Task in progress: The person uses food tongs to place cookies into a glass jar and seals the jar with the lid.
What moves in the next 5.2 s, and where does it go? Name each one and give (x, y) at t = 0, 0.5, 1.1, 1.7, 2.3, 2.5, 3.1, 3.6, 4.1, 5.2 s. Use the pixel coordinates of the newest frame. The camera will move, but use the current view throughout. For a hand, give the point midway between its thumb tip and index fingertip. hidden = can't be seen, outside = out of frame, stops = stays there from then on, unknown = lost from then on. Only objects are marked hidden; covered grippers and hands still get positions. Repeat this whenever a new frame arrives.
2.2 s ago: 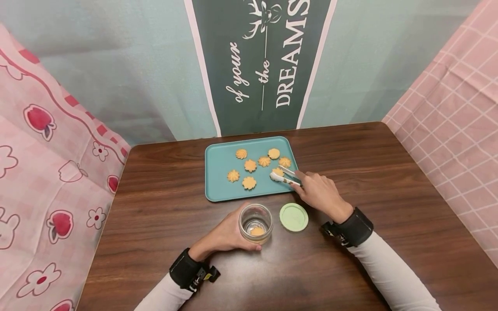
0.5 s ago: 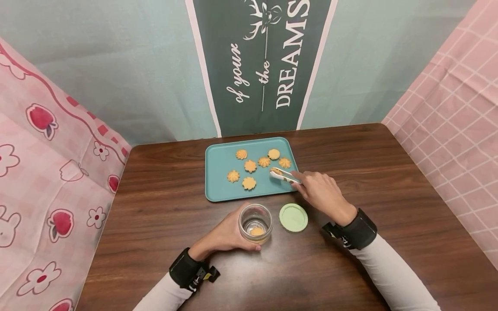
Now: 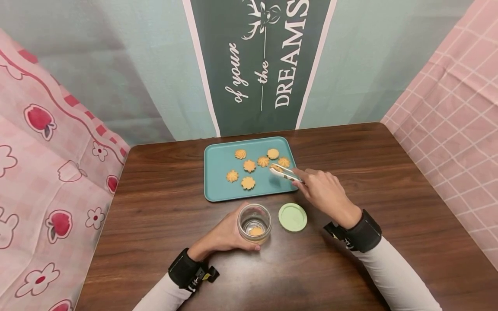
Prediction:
white food tongs: (288, 175) (288, 173) (287, 175) (285, 178) (284, 181) (282, 184) (278, 209) (277, 215) (277, 215) (281, 186)
flower-shaped golden cookie: (277, 168) (277, 167) (274, 169) (271, 172) (269, 175) (267, 178) (259, 205) (259, 213) (257, 223) (257, 223)
right hand: (298, 178) (299, 178) (299, 180) (297, 183) (296, 187) (294, 189) (289, 211) (287, 219) (286, 218) (290, 190)

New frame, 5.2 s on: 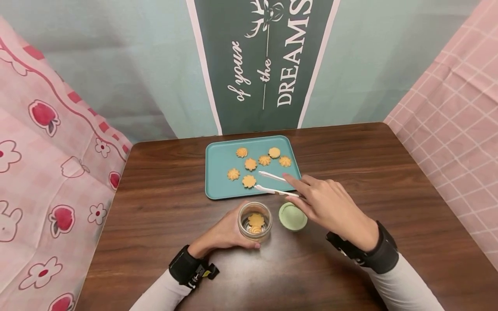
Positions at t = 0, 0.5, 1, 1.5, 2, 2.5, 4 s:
white food tongs: (282, 186) (276, 178) (274, 178) (269, 180) stops
right hand: (291, 190) (283, 179) (279, 180) (274, 181) stops

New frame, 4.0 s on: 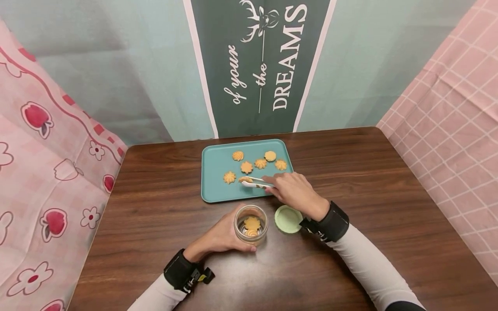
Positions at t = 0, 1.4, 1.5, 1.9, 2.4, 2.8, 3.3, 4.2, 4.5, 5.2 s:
white food tongs: (261, 183) (270, 180) (270, 181) (272, 188) (273, 200) (274, 207) (277, 213) (282, 200) (284, 190) (290, 177)
flower-shaped golden cookie: (247, 180) (249, 176) (250, 176) (250, 184) (249, 196) (251, 205) (253, 213) (256, 227) stops
right hand: (268, 186) (278, 184) (279, 185) (280, 192) (282, 204) (285, 211) (287, 217) (289, 202) (293, 193) (300, 180)

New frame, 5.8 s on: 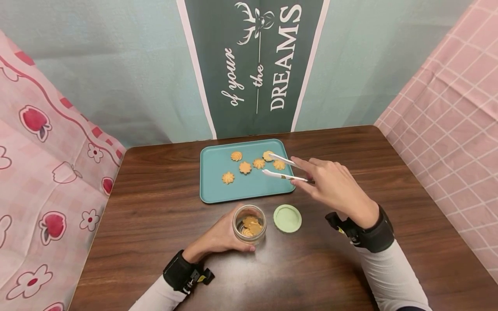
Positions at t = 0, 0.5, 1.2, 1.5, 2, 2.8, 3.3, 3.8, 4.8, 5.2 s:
right hand: (298, 172) (300, 168) (302, 167) (303, 166) (304, 163) (304, 166) stops

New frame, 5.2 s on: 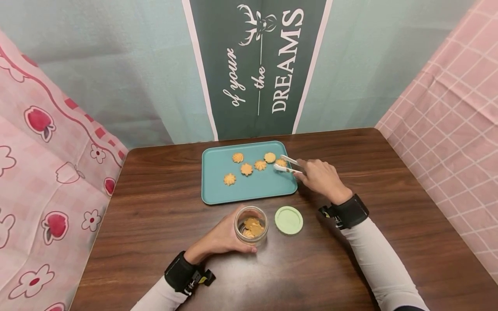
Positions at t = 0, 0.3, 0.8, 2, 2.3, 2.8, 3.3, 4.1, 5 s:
white food tongs: (292, 166) (292, 164) (292, 161) (291, 162) (290, 163) (289, 165) (288, 168) (282, 186) (279, 201)
star-shaped golden cookie: (281, 162) (281, 161) (279, 158) (276, 157) (276, 158) (273, 159) (267, 162) (256, 183) (252, 202)
right hand: (302, 169) (303, 167) (302, 165) (302, 165) (302, 167) (300, 169) (298, 172) (291, 189) (287, 203)

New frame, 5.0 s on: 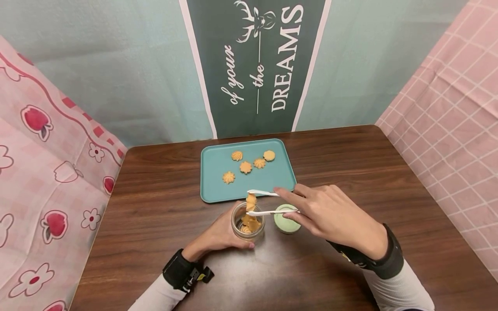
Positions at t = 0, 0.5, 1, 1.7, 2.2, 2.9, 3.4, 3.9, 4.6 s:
white food tongs: (276, 203) (274, 207) (280, 186) (287, 161) (290, 157) (287, 157) (285, 159) (282, 160) (280, 162)
star-shaped golden cookie: (251, 202) (246, 228) stops
right hand: (285, 205) (282, 208) (289, 188) (296, 163) (298, 157) (296, 158) (293, 160) (290, 160) (287, 168)

